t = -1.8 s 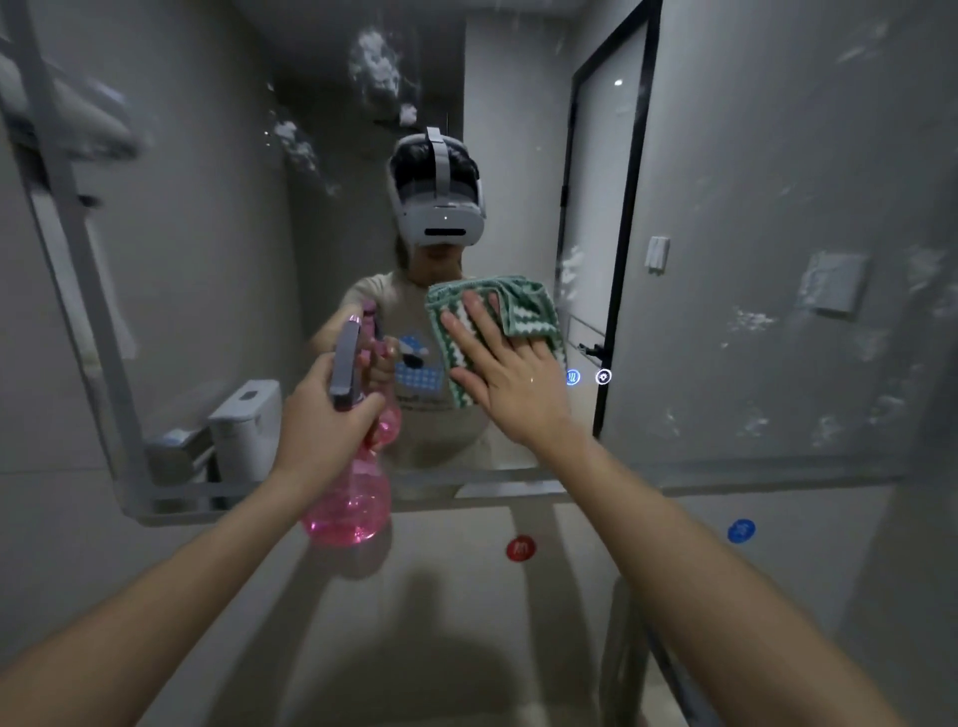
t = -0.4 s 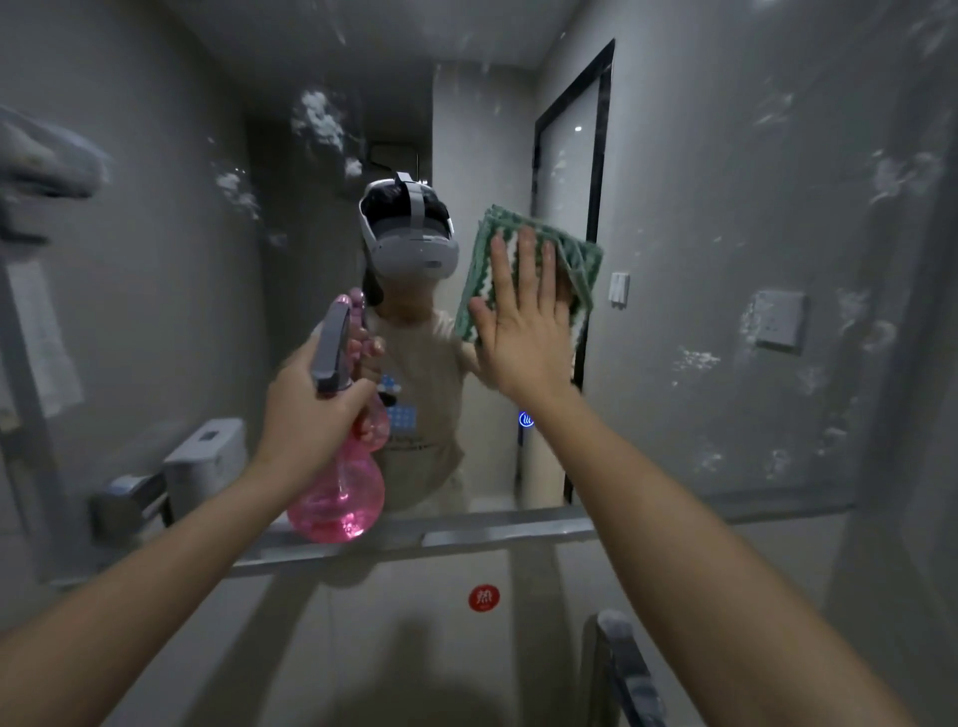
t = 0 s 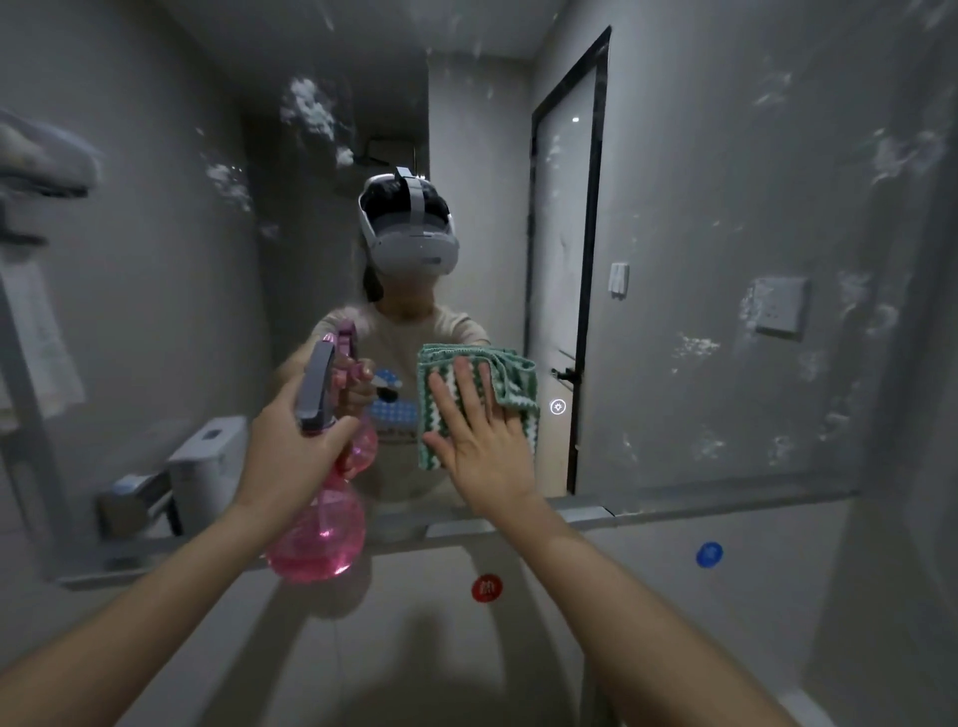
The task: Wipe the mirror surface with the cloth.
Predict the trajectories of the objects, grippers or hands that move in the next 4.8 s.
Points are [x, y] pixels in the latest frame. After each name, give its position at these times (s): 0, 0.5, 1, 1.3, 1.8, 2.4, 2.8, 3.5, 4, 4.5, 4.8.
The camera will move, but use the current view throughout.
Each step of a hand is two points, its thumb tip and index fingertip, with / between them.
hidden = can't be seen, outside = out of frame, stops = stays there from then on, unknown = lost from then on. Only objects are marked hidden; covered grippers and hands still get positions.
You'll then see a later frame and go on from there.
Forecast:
green and white cloth: [477, 405] [551, 260] [492, 304] [301, 292] [233, 256] [479, 208] [516, 219] [199, 190] [136, 229] [283, 215] [424, 224]
pink spray bottle: [317, 483] [340, 470] [278, 475] [119, 476] [14, 442] [307, 442] [355, 442] outside outside [105, 468] [237, 457]
left hand: [359, 421]/[349, 384] [375, 409]/[379, 374] [320, 403]/[316, 374] [175, 401]/[159, 367] [79, 358]/[47, 327] [347, 374]/[344, 345] [392, 377]/[393, 345] [43, 408]/[24, 368] [10, 405]/outside [168, 383]/[151, 350] [286, 378]/[276, 352]
right hand: [428, 428]/[442, 365] [493, 277]/[522, 219] [428, 319]/[456, 262] [241, 326]/[253, 264] [187, 302]/[165, 239] [424, 235]/[429, 164] [462, 242]/[474, 171] [114, 216]/[136, 129] [53, 264]/[52, 174] [226, 249]/[212, 167] [370, 252]/[370, 172]

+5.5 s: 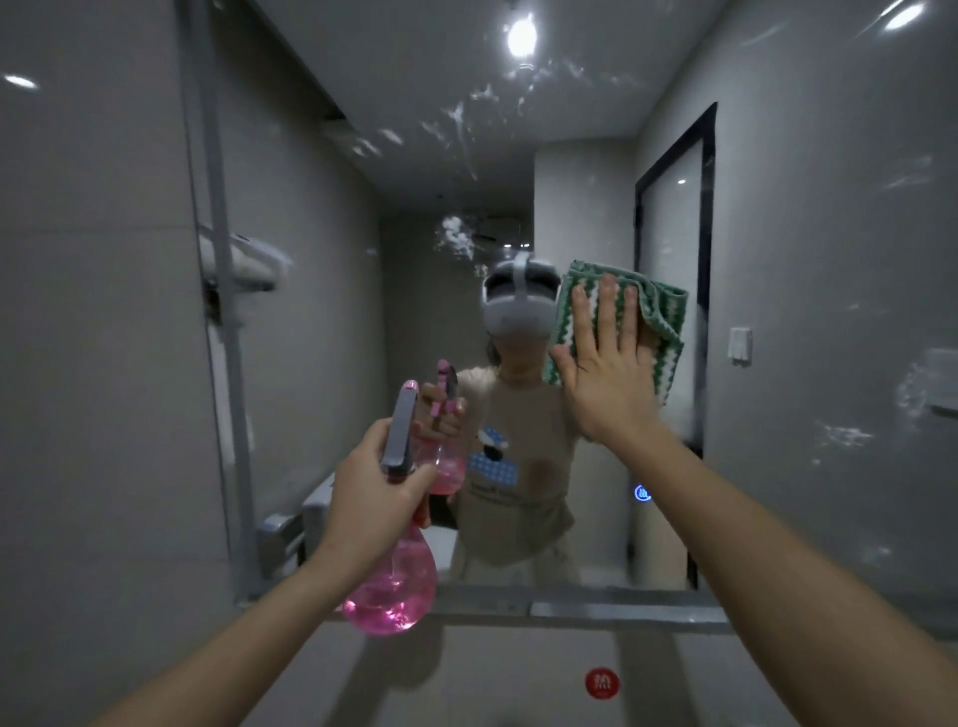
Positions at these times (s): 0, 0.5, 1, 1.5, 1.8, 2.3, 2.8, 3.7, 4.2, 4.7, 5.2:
green and white cloth: [618, 331] [391, 316] [300, 308] [252, 274] [256, 319] [243, 364] [366, 296] [401, 345] [428, 264] [435, 267] [435, 269]
pink spray bottle: [394, 534] [202, 556] [79, 565] [81, 530] [113, 531] [109, 531] [153, 504] [197, 448] [270, 320] [284, 287] [277, 248]
left hand: [438, 469]/[432, 446] [252, 481]/[244, 448] [123, 492]/[114, 464] [123, 460]/[116, 431] [145, 465]/[139, 437] [139, 465]/[140, 434] [184, 434]/[182, 415] [236, 373]/[230, 352] [325, 241]/[316, 228] [335, 216]/[329, 212] [312, 185]/[305, 181]
right hand: [557, 343]/[582, 287] [338, 339]/[357, 288] [245, 334]/[263, 280] [203, 301]/[205, 244] [206, 349]/[223, 299] [202, 392]/[191, 342] [321, 315]/[328, 259] [351, 367]/[357, 318] [383, 284]/[379, 224] [390, 283]/[394, 228] [390, 284]/[396, 232]

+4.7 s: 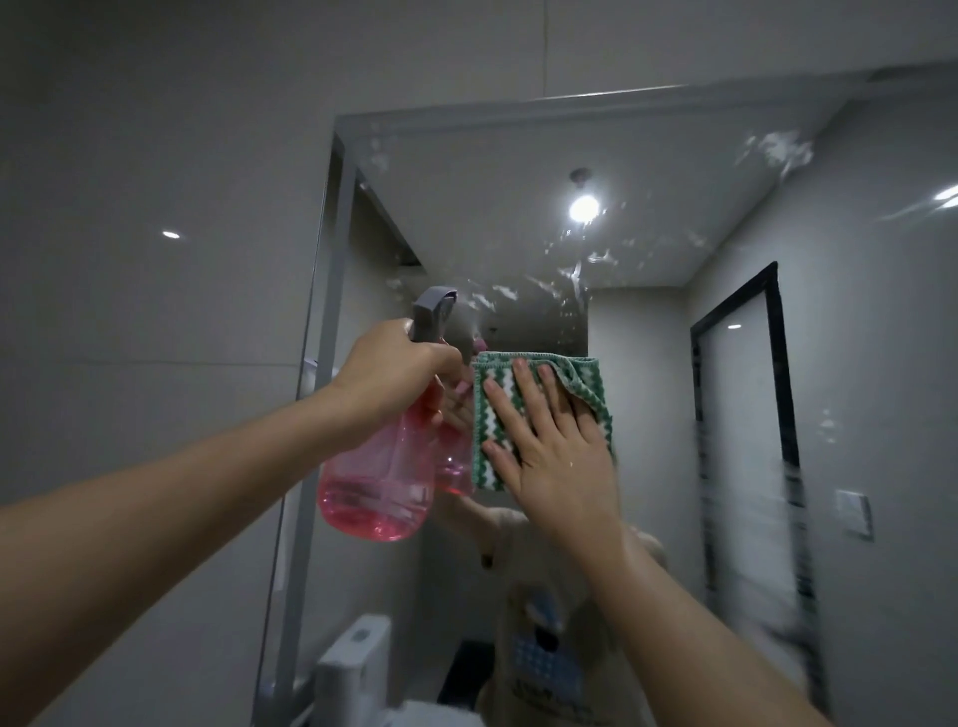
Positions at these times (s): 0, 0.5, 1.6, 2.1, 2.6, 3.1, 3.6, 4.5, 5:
green and white cloth: [542, 423] [541, 424] [539, 425] [545, 419] [570, 411] [529, 451] [568, 376] [579, 450] [643, 276]
pink spray bottle: [388, 442] [386, 400] [373, 318] [480, 360] [504, 431] [389, 554] [351, 567] [410, 575] [404, 512]
left hand: [451, 370]/[447, 366] [431, 337]/[428, 334] [399, 257]/[401, 265] [527, 300]/[529, 301] [561, 354]/[577, 351] [452, 474]/[451, 465] [418, 486]/[417, 489] [452, 489]/[459, 504] [441, 439]/[447, 437]
right hand: [491, 437]/[499, 378] [491, 438]/[500, 382] [492, 439]/[496, 383] [495, 442]/[502, 388] [506, 450]/[517, 383] [480, 471]/[496, 408] [523, 390]/[521, 333] [528, 467]/[527, 403] [593, 284]/[612, 228]

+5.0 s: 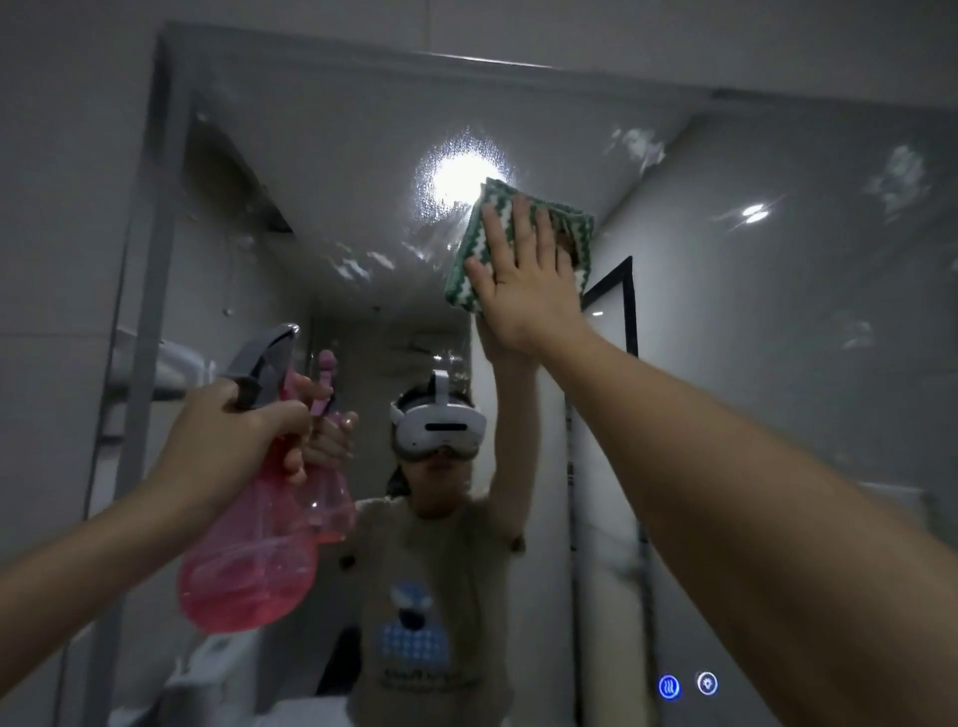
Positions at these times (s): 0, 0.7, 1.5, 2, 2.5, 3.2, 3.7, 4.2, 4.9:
green and white cloth: [521, 252] [466, 428] [474, 504] [478, 290] [432, 531] [577, 298] [354, 252] [280, 288] [590, 275]
pink spray bottle: [254, 507] [275, 572] [292, 656] [227, 523] [261, 614] [347, 524] [146, 427] [62, 471] [322, 483]
left hand: [303, 420]/[309, 417] [335, 472]/[338, 459] [353, 542]/[356, 564] [290, 428]/[301, 409] [318, 507]/[325, 503] [394, 428]/[404, 420] [229, 334]/[223, 322] [126, 362]/[144, 345] [367, 387]/[368, 393]
right hand: [473, 256]/[493, 200] [414, 448]/[413, 382] [418, 525]/[439, 451] [426, 297]/[441, 236] [376, 550]/[385, 476] [531, 297]/[555, 237] [294, 246]/[330, 186] [225, 302]/[223, 234] [546, 264]/[577, 212]

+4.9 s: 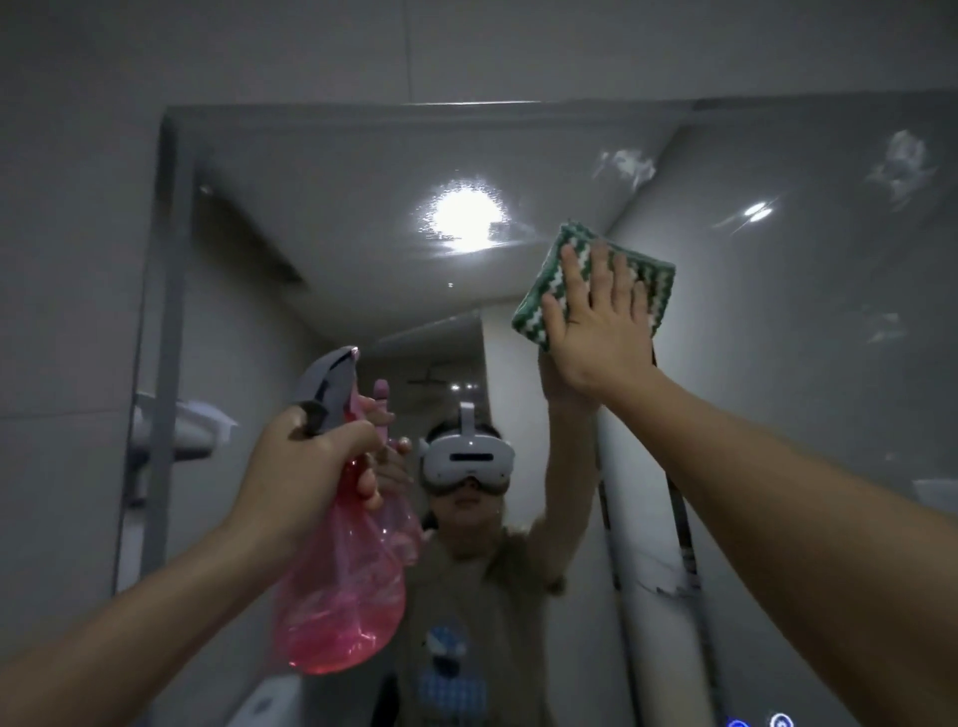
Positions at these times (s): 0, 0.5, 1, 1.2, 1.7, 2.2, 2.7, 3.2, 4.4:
green and white cloth: [594, 297] [270, 346] [292, 347] [411, 318] [560, 304] [292, 335] [209, 375] [465, 351] [225, 299]
pink spray bottle: [340, 543] outside [96, 593] [221, 582] [309, 594] outside [3, 653] [295, 580] outside
left hand: [379, 437]/[379, 444] [75, 477]/[92, 445] [164, 462]/[169, 452] [280, 468]/[289, 459] [355, 492]/[366, 489] [66, 537]/[77, 506] [73, 525]/[89, 493] [338, 463]/[339, 448] [41, 416]/[40, 386]
right hand: [548, 292]/[573, 237] [201, 356]/[225, 290] [235, 365]/[231, 300] [363, 329]/[365, 267] [512, 308]/[533, 249] [226, 344]/[257, 288] [147, 405]/[138, 338] [420, 374]/[408, 310] [158, 305]/[172, 239]

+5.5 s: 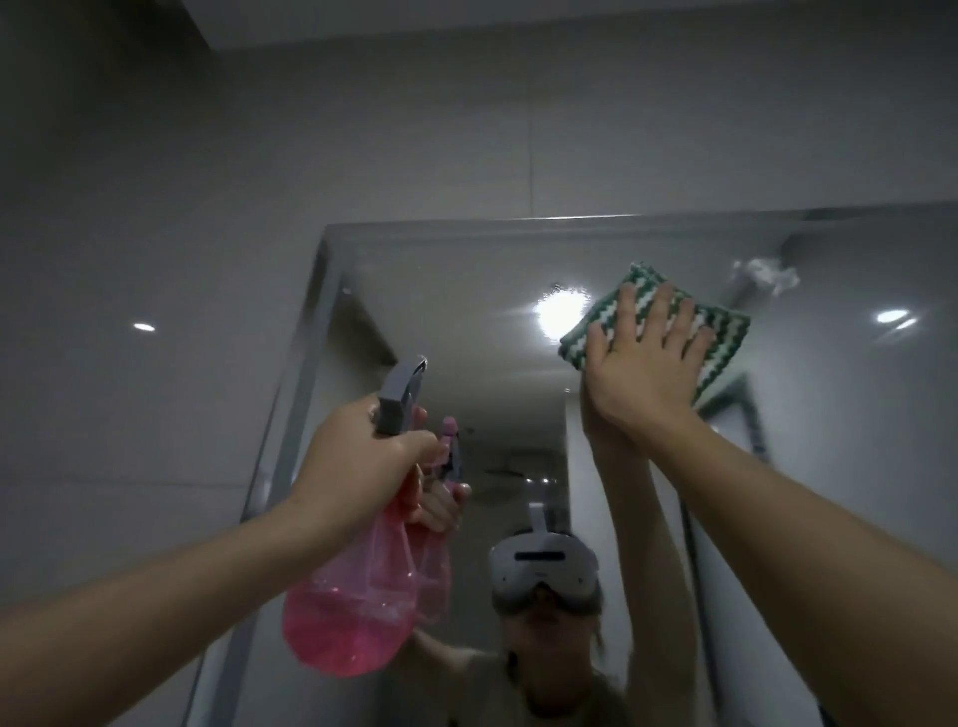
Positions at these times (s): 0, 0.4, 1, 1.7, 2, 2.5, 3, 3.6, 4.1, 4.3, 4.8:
green and white cloth: [654, 336] [377, 304] [383, 267] [438, 285] [413, 407] [553, 310] [519, 246] [515, 430] [661, 332] [649, 280] [680, 293]
pink spray bottle: [364, 547] [179, 493] [198, 444] [206, 477] [203, 580] [345, 536] [353, 451] [381, 652] [558, 552] [562, 503] [574, 504]
left hand: [427, 451]/[430, 428] [256, 405]/[255, 391] [267, 367]/[270, 350] [263, 395]/[268, 391] [281, 475]/[289, 456] [395, 432]/[402, 411] [387, 367]/[391, 351] [440, 522]/[441, 506] [597, 452]/[606, 432] [596, 412]/[606, 402] [611, 408]/[617, 389]
right hand: [599, 322]/[634, 277] [324, 296]/[349, 250] [338, 267]/[349, 227] [392, 285]/[412, 244] [361, 410]/[373, 352] [509, 314]/[518, 267] [477, 244]/[496, 206] [468, 444]/[460, 384] [615, 338]/[612, 288] [611, 280]/[616, 236] [639, 295]/[647, 249]

